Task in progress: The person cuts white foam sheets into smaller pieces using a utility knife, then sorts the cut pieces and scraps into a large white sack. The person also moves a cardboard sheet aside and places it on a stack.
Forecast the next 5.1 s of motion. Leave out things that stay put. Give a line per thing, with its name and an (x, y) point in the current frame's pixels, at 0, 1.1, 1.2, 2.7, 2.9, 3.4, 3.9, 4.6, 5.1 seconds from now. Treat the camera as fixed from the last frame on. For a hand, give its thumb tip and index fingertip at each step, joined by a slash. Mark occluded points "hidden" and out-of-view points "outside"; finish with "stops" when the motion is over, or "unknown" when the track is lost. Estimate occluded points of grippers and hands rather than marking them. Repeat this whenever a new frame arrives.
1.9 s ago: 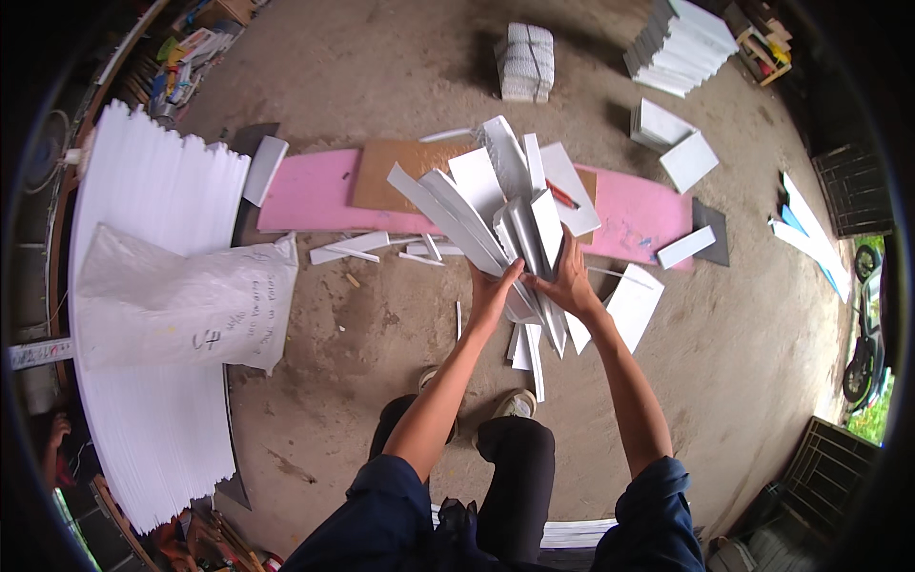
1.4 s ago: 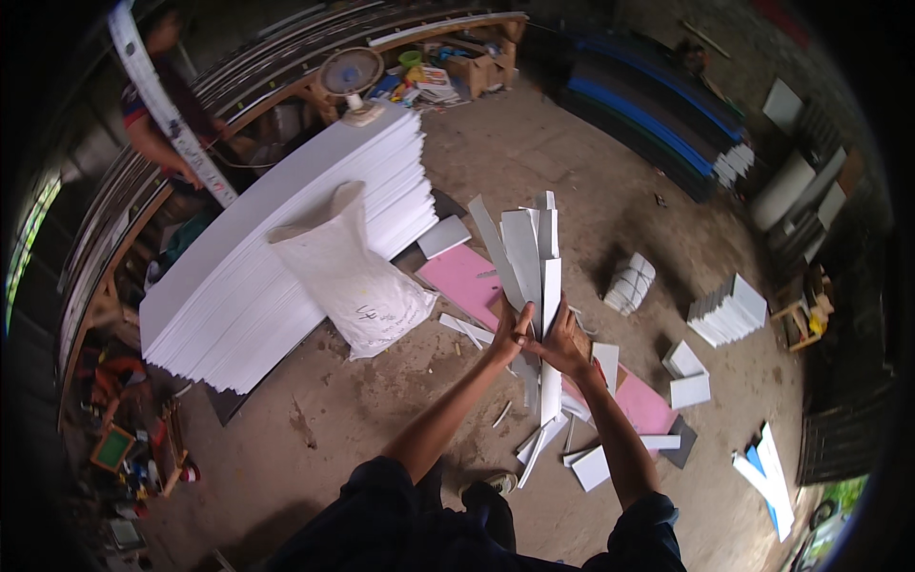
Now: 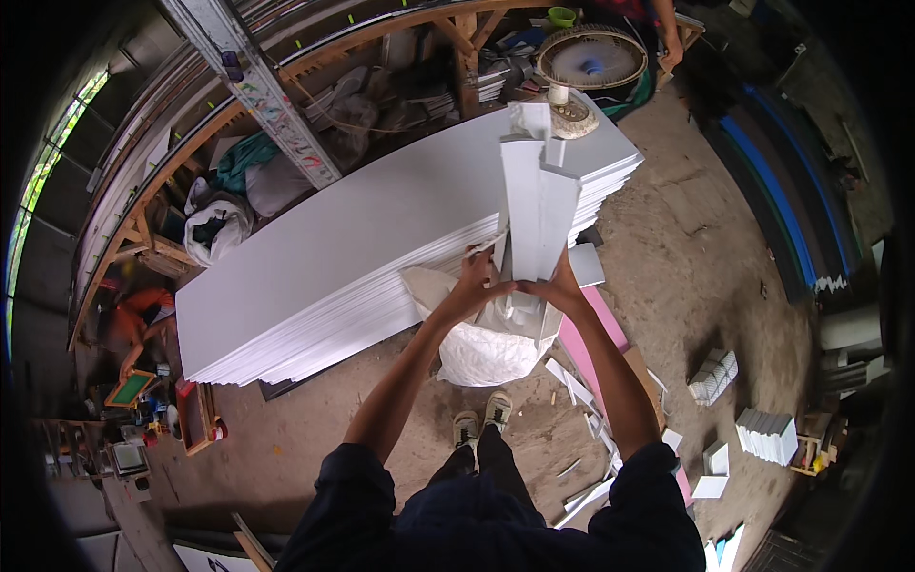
bundle of mixed white foam offcuts: (535, 222) (473, 303) (472, 304) hidden hidden hidden hidden hidden hidden
large square white foam piece: (585, 265) (585, 265) (585, 265) (585, 265) (585, 265) (574, 268) (607, 301) (654, 391) (622, 401)
left hand: (516, 286)/(493, 237) (464, 352)/(455, 322) (462, 355)/(457, 330) (564, 372)/(566, 369) (565, 341)/(565, 339) (549, 284)/(541, 280) (579, 323)/(577, 322) (588, 375)/(592, 369) (557, 385)/(568, 377)
right hand: (517, 287)/(547, 227) (495, 345)/(502, 313) (496, 346)/(508, 321) (616, 373)/(614, 372) (617, 342)/(615, 338) (592, 298)/(591, 295) (595, 316)/(600, 317) (640, 407)/(651, 406) (610, 417)/(618, 419)

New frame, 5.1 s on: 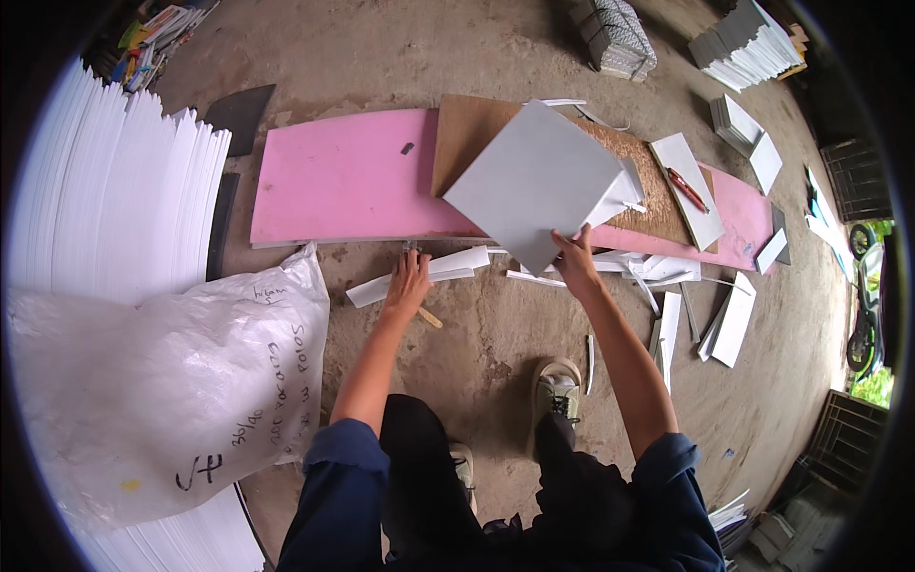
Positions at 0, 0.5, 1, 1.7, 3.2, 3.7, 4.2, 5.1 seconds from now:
large square white foam piece: (533, 186) (503, 183) (503, 183) (523, 196) (440, 219) (573, 232) (573, 232) (645, 68)
pair of long white foam strips: (417, 276) (403, 207) (493, 206) (519, 285) (431, 310) (526, 318) (528, 313) (692, 309)
small rectangular white foam piece: (623, 193) (606, 194) (637, 188) (537, 204) (406, 236) (541, 237) (550, 233) (718, 113)
bunch of long narrow foam offcuts: (550, 275) (550, 275) (550, 275) (550, 275) (562, 278) (698, 312) (659, 349) (791, 143)
left hand: (429, 284)/(424, 256) (417, 202)/(388, 184) (496, 179)/(479, 175) (507, 240)/(453, 226) (406, 258)/(384, 248) (522, 259)/(504, 244) (530, 254)/(505, 236) (673, 175)/(590, 131)
right hand: (554, 230)/(569, 217) (615, 200)/(644, 197) (655, 185)/(677, 177) (521, 205)/(559, 172) (551, 277)/(548, 265) (679, 324)/(695, 319) (636, 351)/(664, 341) (719, 123)/(741, 110)

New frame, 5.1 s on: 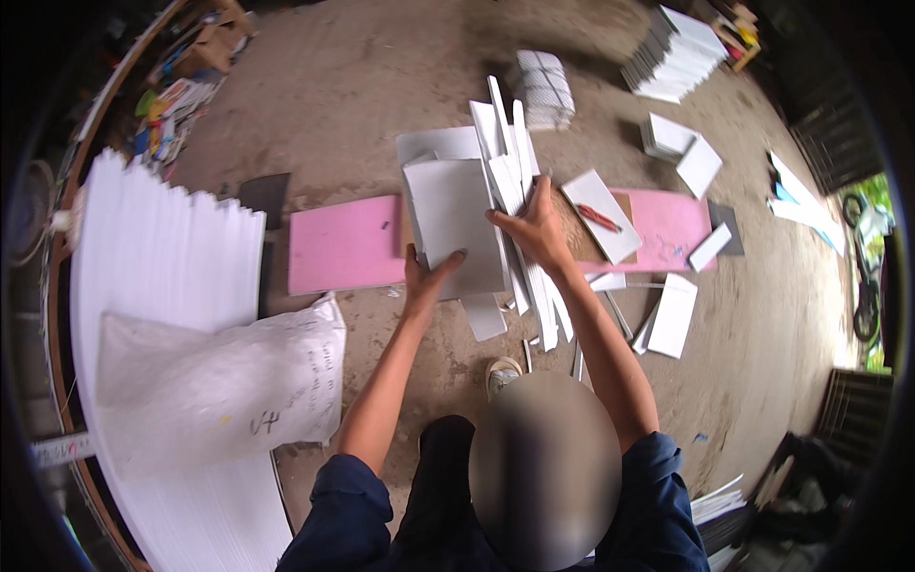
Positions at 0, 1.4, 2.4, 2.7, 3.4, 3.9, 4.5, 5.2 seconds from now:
large white woven sack: (226, 386) (226, 386) (243, 373) (237, 373) (238, 359) (230, 366) (223, 388) (223, 388)
large square white foam piece: (446, 200) (68, 446) (104, 402) (124, 419) (165, 416) (143, 427) hidden hidden
pair of long white foam strips: (483, 315) (116, 520) (138, 493) hidden hidden hidden hidden hidden
small rectangular white foam piece: (455, 229) (88, 480) (121, 444) (140, 456) hidden hidden hidden hidden
bunch of long narrow foam offcuts: (522, 214) (138, 379) hidden hidden hidden hidden hidden hidden
left hand: (464, 252)/(434, 235) (98, 501)/(96, 498) (130, 471)/(110, 434) (143, 474)/(121, 438) (181, 457)/(160, 409) (156, 470)/(157, 461) (164, 437)/(157, 422) (609, 373)/(608, 368)
right hand: (491, 214)/(527, 188) (171, 398)/(146, 349) (160, 345)/(173, 350) (147, 351)/(156, 347) (166, 361)/(159, 346) (137, 345)/(137, 327) (251, 377)/(264, 360) (710, 395)/(702, 395)

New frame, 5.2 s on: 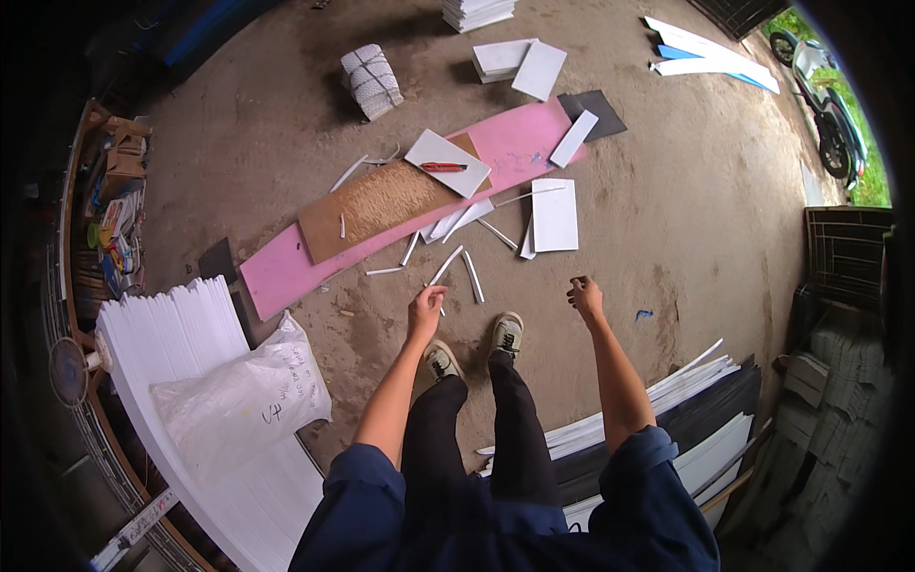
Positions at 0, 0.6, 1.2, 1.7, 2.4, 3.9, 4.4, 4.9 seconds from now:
handful of thin white foam strips: (446, 265) (446, 265) (439, 265) (443, 265) (421, 297) (477, 288) (437, 265) (440, 256)
handful of flat white foam scraps: (457, 219) (457, 219) (490, 236) (482, 234) (496, 228) (516, 234) (477, 231) (479, 229)
left hand: (441, 294)/(443, 289) (437, 233)/(427, 227) (459, 260)/(449, 251) (452, 272)/(451, 261) (435, 289)/(421, 289) (488, 291)/(482, 282) (429, 249)/(427, 250) (438, 239)/(437, 241)
right hand: (575, 280)/(573, 281) (493, 219)/(502, 207) (499, 229)/(525, 223) (475, 248)/(499, 223) (505, 233)/(507, 214) (521, 243)/(529, 231) (486, 239)/(486, 222) (489, 236)/(488, 229)

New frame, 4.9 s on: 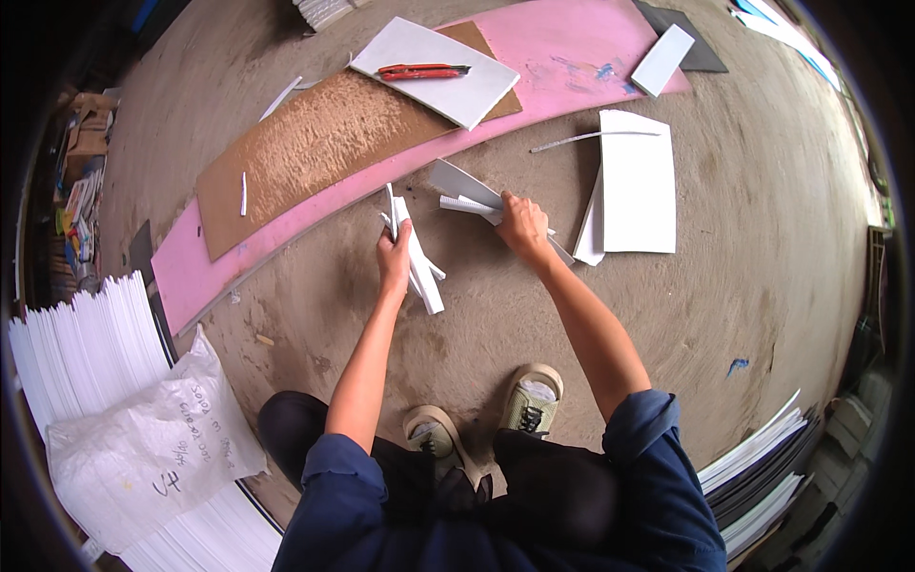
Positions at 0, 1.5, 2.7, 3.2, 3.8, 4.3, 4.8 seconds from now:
handful of thin white foam strips: (412, 255) (495, 248) hidden (98, 529) (103, 495) hidden hidden
handful of flat white foam scraps: (490, 204) (643, 199) hidden (59, 467) hidden hidden hidden
wide white foam offcut panels: (635, 183) (578, 159) hidden (69, 481) (95, 468) stops
long thin white foam sliver: (595, 134) (523, 65) (100, 539) hidden hidden hidden (101, 509)
left hand: (407, 221)/(409, 225) (553, 222)/(539, 229) unknown
right hand: (510, 219)/(508, 205) (620, 217)/(656, 175) unknown

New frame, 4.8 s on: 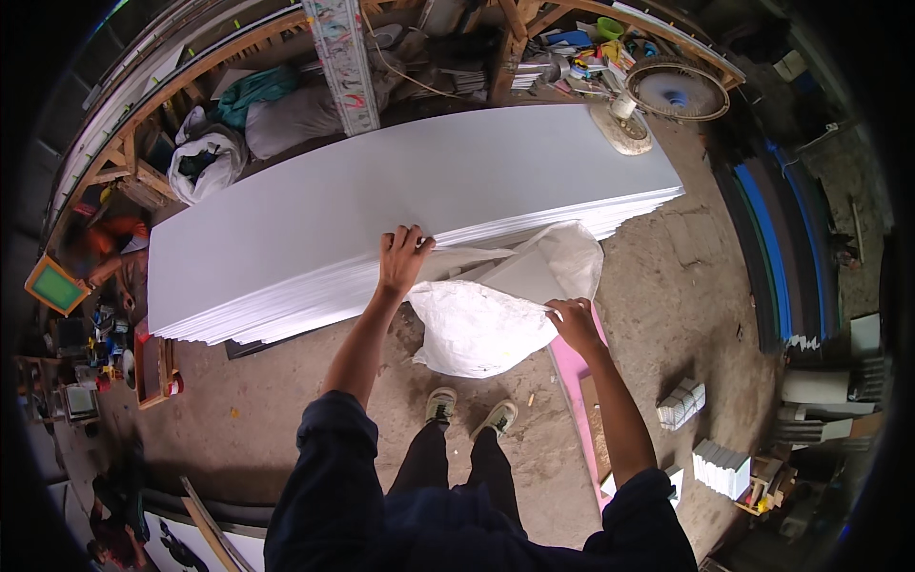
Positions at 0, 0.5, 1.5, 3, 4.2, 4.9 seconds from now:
long thin white foam sliver: (465, 236) (502, 209) hidden hidden hidden hidden
narrow rectangular white foam piece: (625, 540) (625, 540) (625, 540) (626, 530) (638, 430) hidden
left hand: (427, 249)/(427, 247) (426, 250)/(420, 247) (521, 488)/(520, 488) (613, 528)/(613, 524) (559, 435)/(546, 427) (470, 300)/(434, 319)
right hand: (549, 315)/(548, 310) (555, 330)/(553, 323) outside (610, 530)/(607, 531) (697, 407)/(705, 396) (573, 263)/(586, 259)

